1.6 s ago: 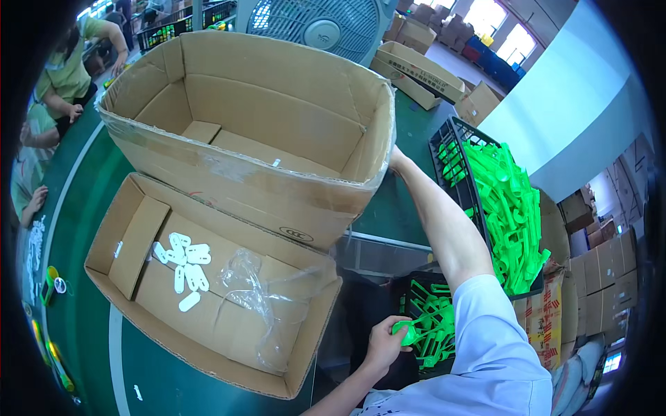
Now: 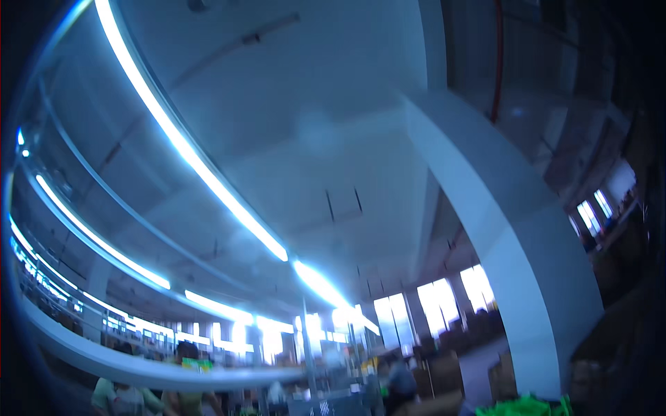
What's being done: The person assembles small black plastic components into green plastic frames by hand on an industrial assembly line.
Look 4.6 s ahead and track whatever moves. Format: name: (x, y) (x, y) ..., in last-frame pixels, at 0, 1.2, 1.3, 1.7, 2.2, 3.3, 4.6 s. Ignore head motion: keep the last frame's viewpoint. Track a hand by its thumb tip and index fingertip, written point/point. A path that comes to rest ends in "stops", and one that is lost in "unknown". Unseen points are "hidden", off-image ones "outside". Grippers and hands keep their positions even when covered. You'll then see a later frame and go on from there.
left hand: outside (535, 413)/(539, 409) unknown

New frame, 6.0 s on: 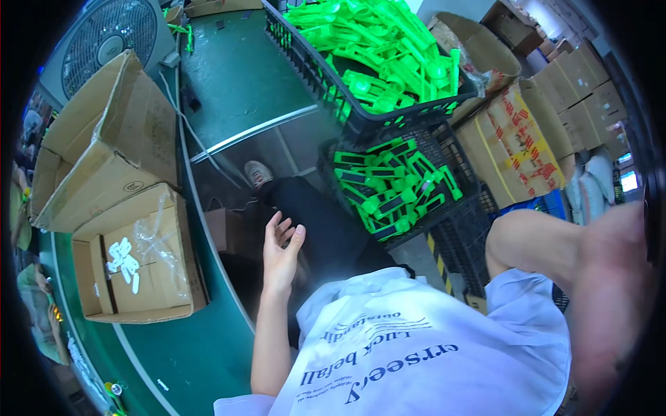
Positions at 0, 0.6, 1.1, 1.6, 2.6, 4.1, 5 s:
green plastic frame: hidden hidden hidden (459, 72) (271, 177) (252, 164) (242, 157)
black rectangular plastic insert: hidden hidden hidden hidden hidden (242, 115) (245, 156)
left hand: (300, 228)/(282, 214) (282, 238)/(275, 227) (298, 230)/(290, 220) (291, 226)/(289, 220) (272, 190)/(270, 170) (246, 177)/(249, 168) (239, 177)/(240, 174)

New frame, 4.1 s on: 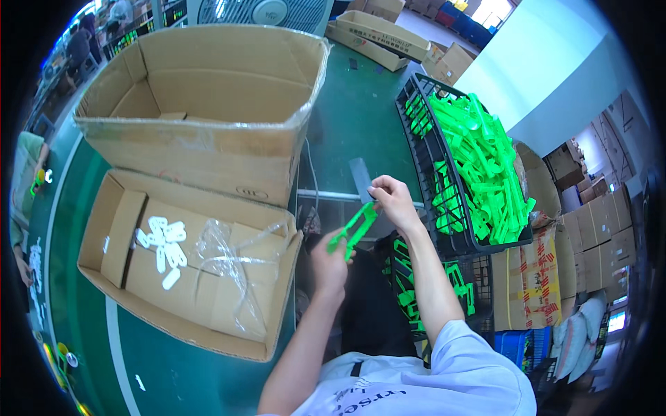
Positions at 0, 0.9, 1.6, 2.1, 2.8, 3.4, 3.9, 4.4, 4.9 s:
green plastic frame: (353, 230) (357, 224) (359, 228) (358, 235) (372, 242) (373, 244) hidden hidden hidden
black rectangular plastic insert: (361, 179) (368, 228) (362, 232) (361, 233) (376, 241) (379, 241) hidden hidden hidden
green plastic frame: hidden hidden hidden hidden hidden hidden hidden (481, 170) (350, 218)
left hand: (343, 240)/(347, 231) (339, 237)/(339, 234) (344, 239)/(345, 233) (343, 242)/(343, 239) (365, 247)/(357, 248) (364, 249)/(356, 251) (379, 263)/(348, 235) (365, 245)/(355, 238) (344, 238)/(344, 235)
right hand: (368, 187)/(369, 189) (383, 218)/(389, 207) (375, 225)/(380, 214) (382, 218)/(386, 209) (396, 236)/(411, 236) (390, 249)/(406, 209) (489, 194)/(495, 181) (519, 165)/(505, 175) (339, 130)/(336, 137)

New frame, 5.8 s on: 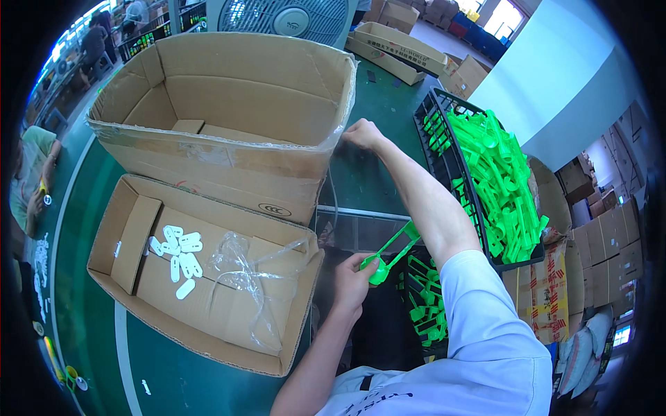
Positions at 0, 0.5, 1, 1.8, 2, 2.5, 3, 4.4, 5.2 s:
green plastic frame: (391, 253) (388, 253) (377, 246) (379, 241) (379, 241) (374, 247) (393, 258) (394, 261) hidden
black rectangular plastic insert: hidden hidden (361, 163) (392, 235) (388, 238) (378, 246) (397, 258) (401, 258) hidden
left hand: (377, 261)/(378, 257) (375, 259)/(376, 258) (363, 257)/(364, 251) (366, 254)/(367, 244) (365, 255)/(366, 244) (353, 258)/(357, 250) (385, 267)/(379, 264) (382, 265)/(374, 268) (398, 283)/(376, 254)
right hand: (342, 139)/(344, 138) (341, 144)/(344, 142) (378, 168)/(374, 167) (401, 227)/(409, 219) (396, 231)/(406, 225) (398, 235)/(404, 230) (416, 252)/(435, 250) (406, 272)/(423, 234) (494, 229)/(500, 221)

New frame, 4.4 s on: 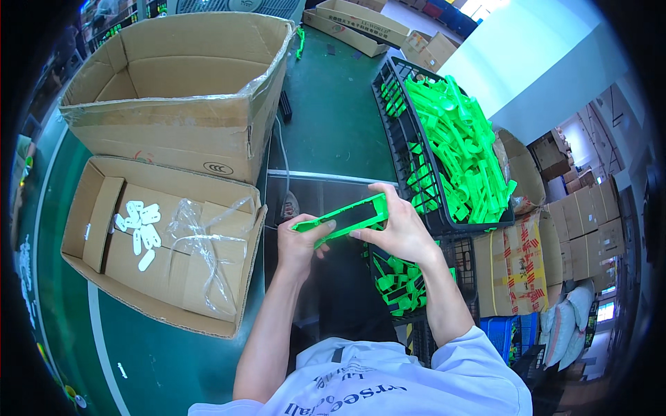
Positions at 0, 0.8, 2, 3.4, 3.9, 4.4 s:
green plastic frame: hidden (466, 186) (332, 212) (339, 214) (334, 210) (337, 204)
black rectangular plastic insert: hidden hidden hidden hidden (318, 120) (380, 152)
left hand: (334, 225)/(326, 228) (354, 245)/(332, 218) (328, 219)/(331, 217) (334, 221)/(337, 217) (331, 226)/(331, 214) (320, 222)/(320, 214)
right hand: (357, 229)/(374, 190) (458, 193)/(465, 185) (307, 117)/(310, 113) (289, 115)/(296, 112) (319, 123)/(321, 125) (367, 162)/(381, 146)

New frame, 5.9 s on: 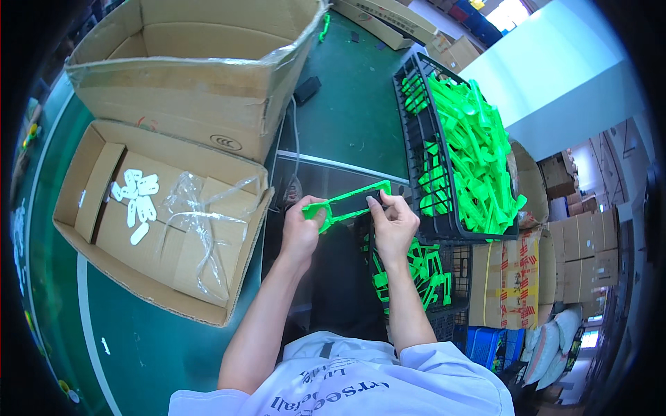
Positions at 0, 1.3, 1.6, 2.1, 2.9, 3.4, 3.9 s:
green plastic frame: (347, 206) (358, 224) (356, 224) (369, 233) hidden hidden hidden
black rectangular plastic insert: (351, 205) (362, 224) (361, 222) (375, 230) hidden hidden hidden
green plastic frame: hidden hidden hidden hidden (479, 188) (386, 228) (347, 196)
left hand: (326, 208)/(330, 206) (347, 223)/(338, 221) (347, 222)/(337, 221) (357, 232)/(348, 236) (347, 214)/(340, 209) (327, 196)/(359, 210) (330, 212)/(330, 207)
right hand: (374, 200)/(382, 194) (381, 226)/(405, 229) (380, 225)/(401, 227) (382, 229)/(400, 211) (470, 199)/(476, 192) (419, 209)/(411, 197) (328, 88)/(330, 89)

